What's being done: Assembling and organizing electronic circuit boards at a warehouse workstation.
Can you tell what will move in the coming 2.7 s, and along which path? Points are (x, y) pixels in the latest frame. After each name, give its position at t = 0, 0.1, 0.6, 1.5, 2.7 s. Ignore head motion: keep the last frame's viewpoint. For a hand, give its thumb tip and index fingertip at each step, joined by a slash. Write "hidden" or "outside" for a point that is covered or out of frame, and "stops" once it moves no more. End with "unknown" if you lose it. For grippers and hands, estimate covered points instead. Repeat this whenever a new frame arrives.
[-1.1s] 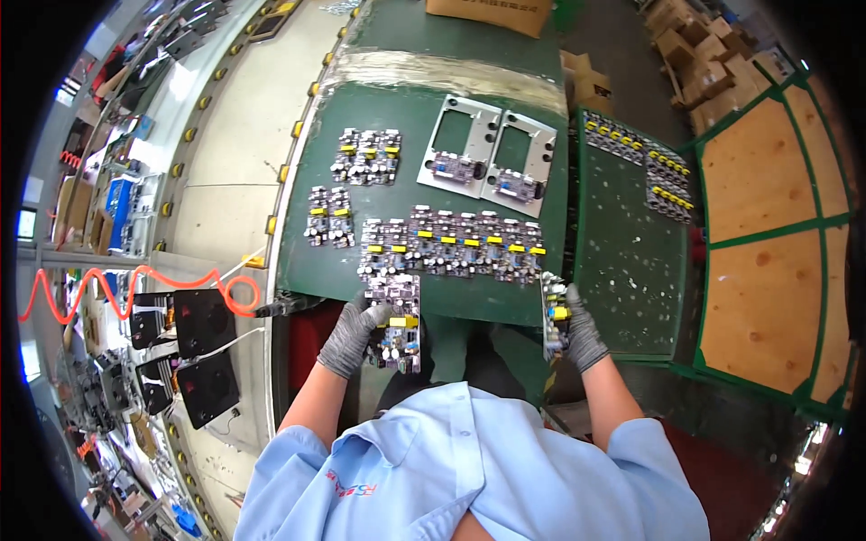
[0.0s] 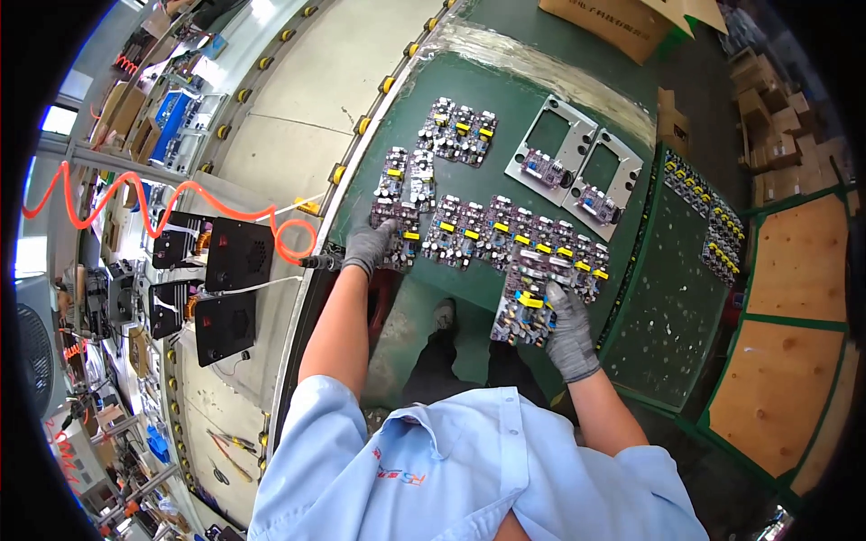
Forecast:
circuit board panel with yellow transformers: (528, 299) (518, 291) (508, 286) (614, 313) (502, 277)
circuit board panel with yellow transformers: hidden hidden hidden (499, 320) (485, 271)
left hand: (391, 221)/(383, 217) (398, 224)/(394, 222) (383, 224)/(359, 214) (508, 316)/(504, 316) (495, 288)/(493, 267)
right hand: (556, 287)/(544, 273) (541, 275)/(529, 263) (535, 271)/(527, 262) (616, 299)/(612, 299) (499, 289)/(505, 269)

